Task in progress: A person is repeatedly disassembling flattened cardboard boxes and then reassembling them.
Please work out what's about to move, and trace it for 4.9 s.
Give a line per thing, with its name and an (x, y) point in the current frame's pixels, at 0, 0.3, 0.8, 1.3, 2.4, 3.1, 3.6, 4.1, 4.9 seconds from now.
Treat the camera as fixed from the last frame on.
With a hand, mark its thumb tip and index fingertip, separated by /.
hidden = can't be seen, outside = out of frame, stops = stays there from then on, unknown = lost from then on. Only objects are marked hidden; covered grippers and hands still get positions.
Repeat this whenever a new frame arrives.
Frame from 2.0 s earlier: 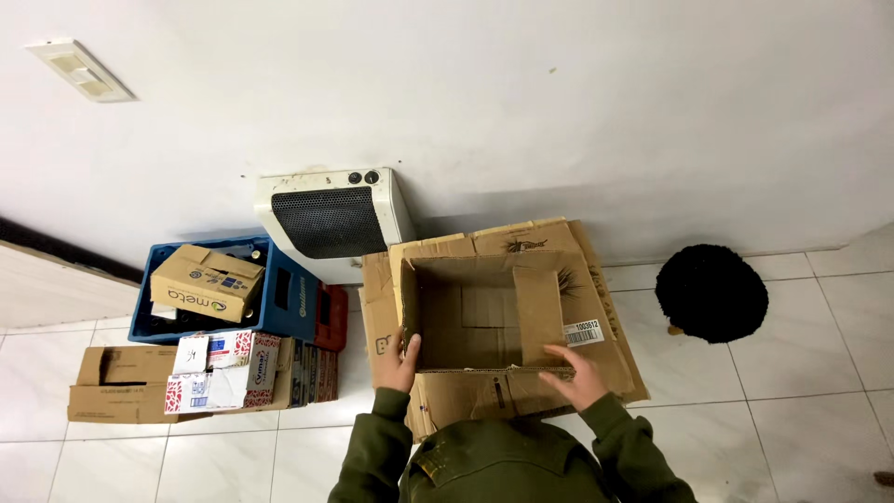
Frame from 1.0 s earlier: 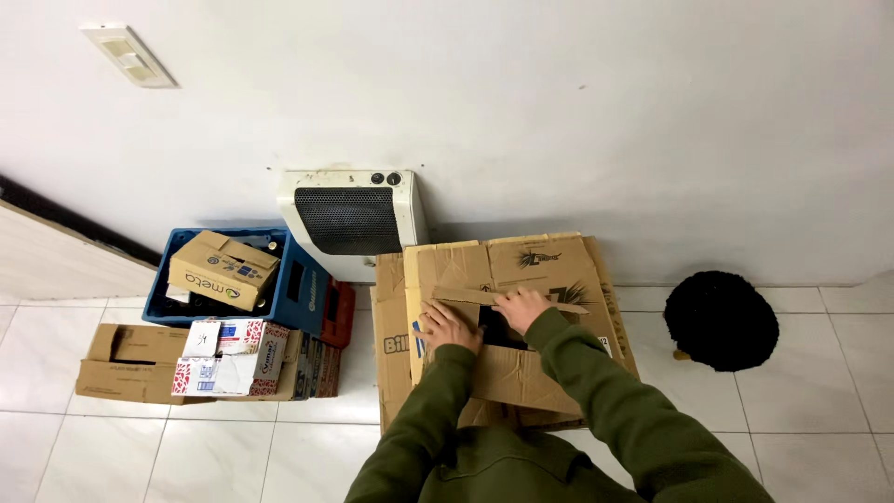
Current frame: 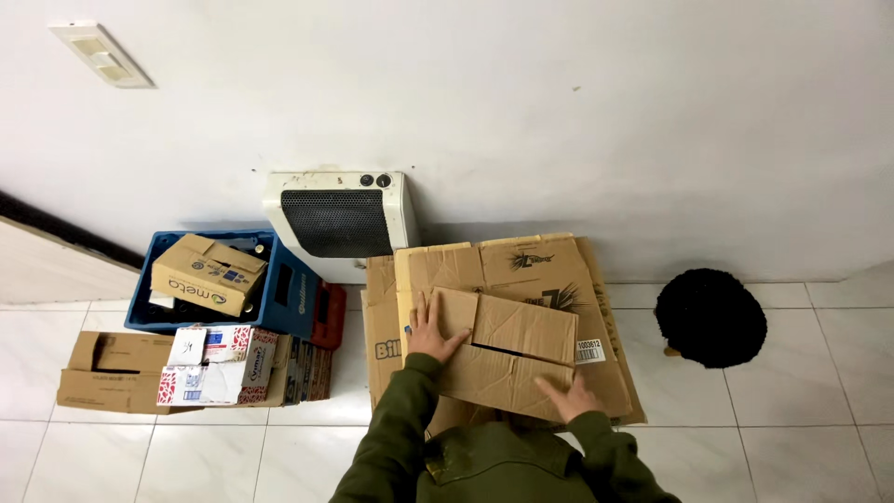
plain brown cardboard box: (500, 352) (494, 342) (483, 340) (499, 356) (503, 347) (485, 332) (381, 402) outside outside
left hand: (472, 332)/(436, 289) (458, 321)/(434, 282) (430, 349)/(411, 361) (493, 342)/(474, 316) (515, 326)/(510, 306) (449, 352)/(427, 334) (368, 443)/(332, 423) outside outside
right hand: (536, 378)/(580, 371) (535, 371)/(569, 334) (521, 292)/(529, 259) (508, 287)/(512, 265) (550, 316)/(560, 302) (526, 355)/(532, 331) (444, 396)/(444, 357) outside/(290, 444) outside/(11, 451)

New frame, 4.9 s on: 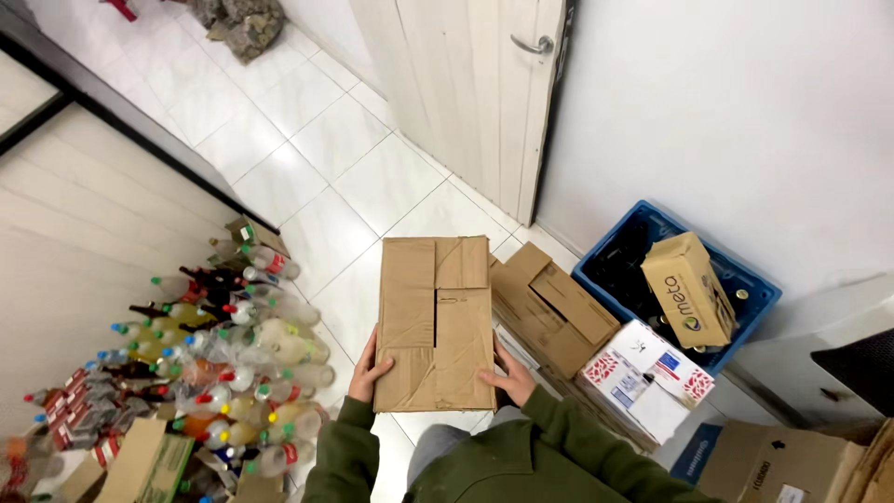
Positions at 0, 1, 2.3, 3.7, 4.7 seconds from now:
plain brown cardboard box: (434, 323) (467, 266) (469, 282) stops
brown cardboard box with black Zone 7 logo: (880, 475) (880, 475) (880, 475) (880, 475) outside
left hand: (392, 358)/(379, 324) (443, 257)/(450, 238) (398, 297)/(403, 291) outside outside
right hand: (478, 369)/(489, 328) (469, 302)/(488, 289) (435, 339)/(449, 337) outside outside

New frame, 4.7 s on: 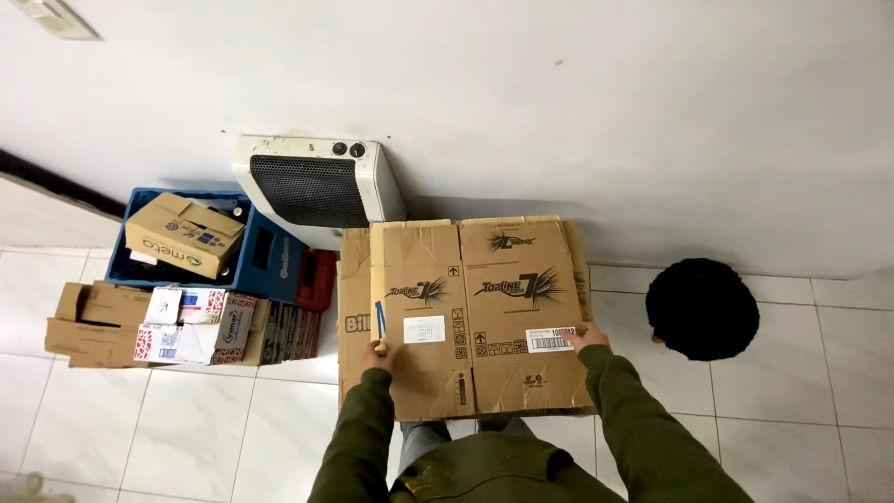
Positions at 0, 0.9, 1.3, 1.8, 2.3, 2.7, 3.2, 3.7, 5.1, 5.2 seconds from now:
brown cardboard box with black Zone 7 logo: (485, 316) (500, 337) (482, 365) (450, 356) (450, 348) (462, 336) (463, 343) (458, 322) (491, 362) (494, 363)
left hand: (405, 339)/(381, 328) (350, 317)/(371, 329) (400, 388)/(367, 339) (358, 346)/(344, 359) (448, 332)/(414, 279) (470, 281)/(469, 255) (509, 272)/(501, 245) (389, 267)/(398, 244) (527, 323)/(531, 293) (527, 304)/(520, 290)
right hand: (555, 330)/(582, 322) (655, 271)/(620, 282) (611, 297)/(608, 234) (541, 411)/(509, 302) (511, 325)/(526, 268) (551, 304)/(551, 275) (484, 341)/(494, 309) (529, 361)/(575, 342) (577, 315)/(573, 300) (589, 322)/(582, 300)

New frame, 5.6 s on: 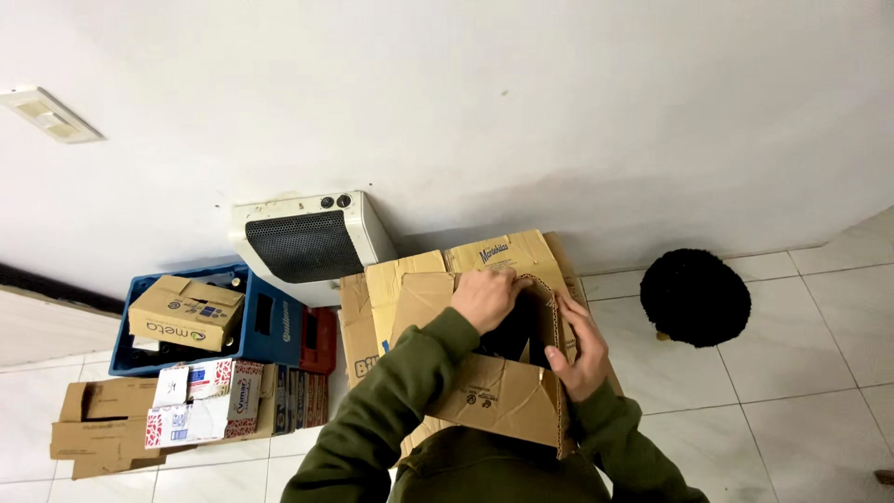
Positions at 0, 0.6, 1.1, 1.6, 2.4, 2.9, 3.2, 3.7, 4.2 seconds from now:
brown cardboard box with black Zone 7 logo: (482, 356) (483, 355) (492, 364) (482, 288) (474, 331) (475, 333) (481, 328) (477, 332) (466, 326)
left hand: (529, 280)/(505, 290) (516, 370)/(533, 323) (400, 318)/(403, 314) (353, 353)/(365, 310) (401, 380)/(387, 339) (472, 354)/(437, 338) (497, 308)/(470, 281) (490, 270)/(480, 266) (421, 311)/(399, 282)
right hand: (545, 345)/(554, 307) (605, 332)/(584, 324) (588, 324)/(580, 316) (593, 327)/(575, 298) (544, 317)/(500, 259) (523, 324)/(530, 293) (546, 313)/(547, 281) (484, 359)/(487, 338) (508, 359)/(551, 309)

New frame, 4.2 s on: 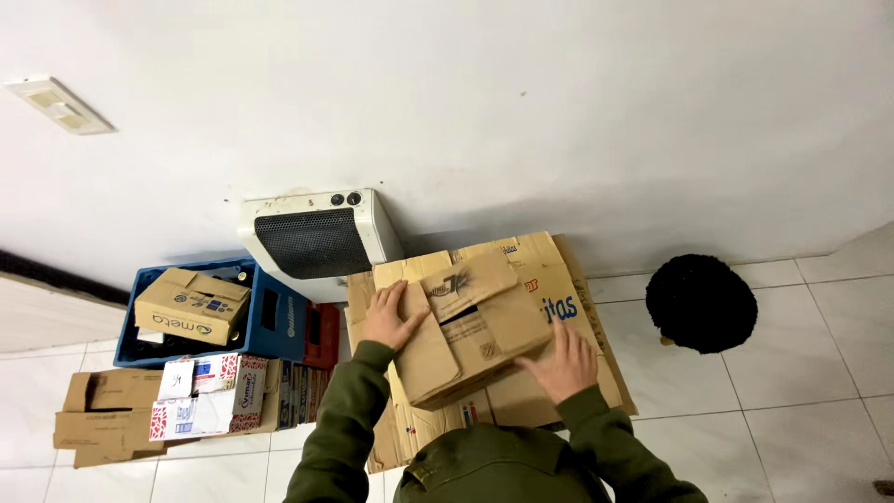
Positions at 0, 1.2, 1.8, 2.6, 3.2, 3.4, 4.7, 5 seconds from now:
brown cardboard box with black Zone 7 logo: (472, 326) (441, 364) (444, 354) (444, 363) (390, 390) (365, 421) outside outside
left hand: (428, 309)/(406, 280) (453, 358)/(440, 322) (442, 299)/(439, 303) (376, 374)/(363, 352) (304, 426)/(294, 401) (280, 468)/(270, 442) outside outside
right hand: (513, 360)/(558, 311) (458, 331)/(460, 296) (448, 346)/(462, 336) (522, 325)/(526, 315) (462, 343)/(470, 327) (434, 362)/(441, 345) outside outside

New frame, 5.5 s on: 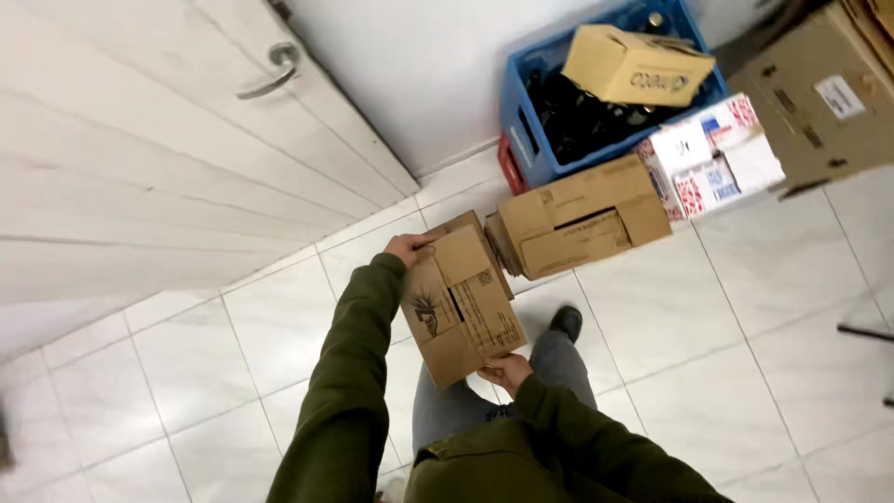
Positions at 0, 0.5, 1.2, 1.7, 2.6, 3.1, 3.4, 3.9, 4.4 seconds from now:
brown cardboard box with black Zone 7 logo: (458, 305) (467, 260) (452, 269) (460, 270) stops
left hand: (437, 247)/(442, 233) (463, 217)/(460, 195) (433, 279)/(407, 270) (456, 306)/(438, 299) (786, 232)/(756, 231) outside outside outside outside
right hand: (479, 356)/(484, 348) (489, 297)/(497, 304) (479, 305)/(501, 309) (535, 314)/(540, 307) (869, 247)/(852, 246) outside outside outside outside

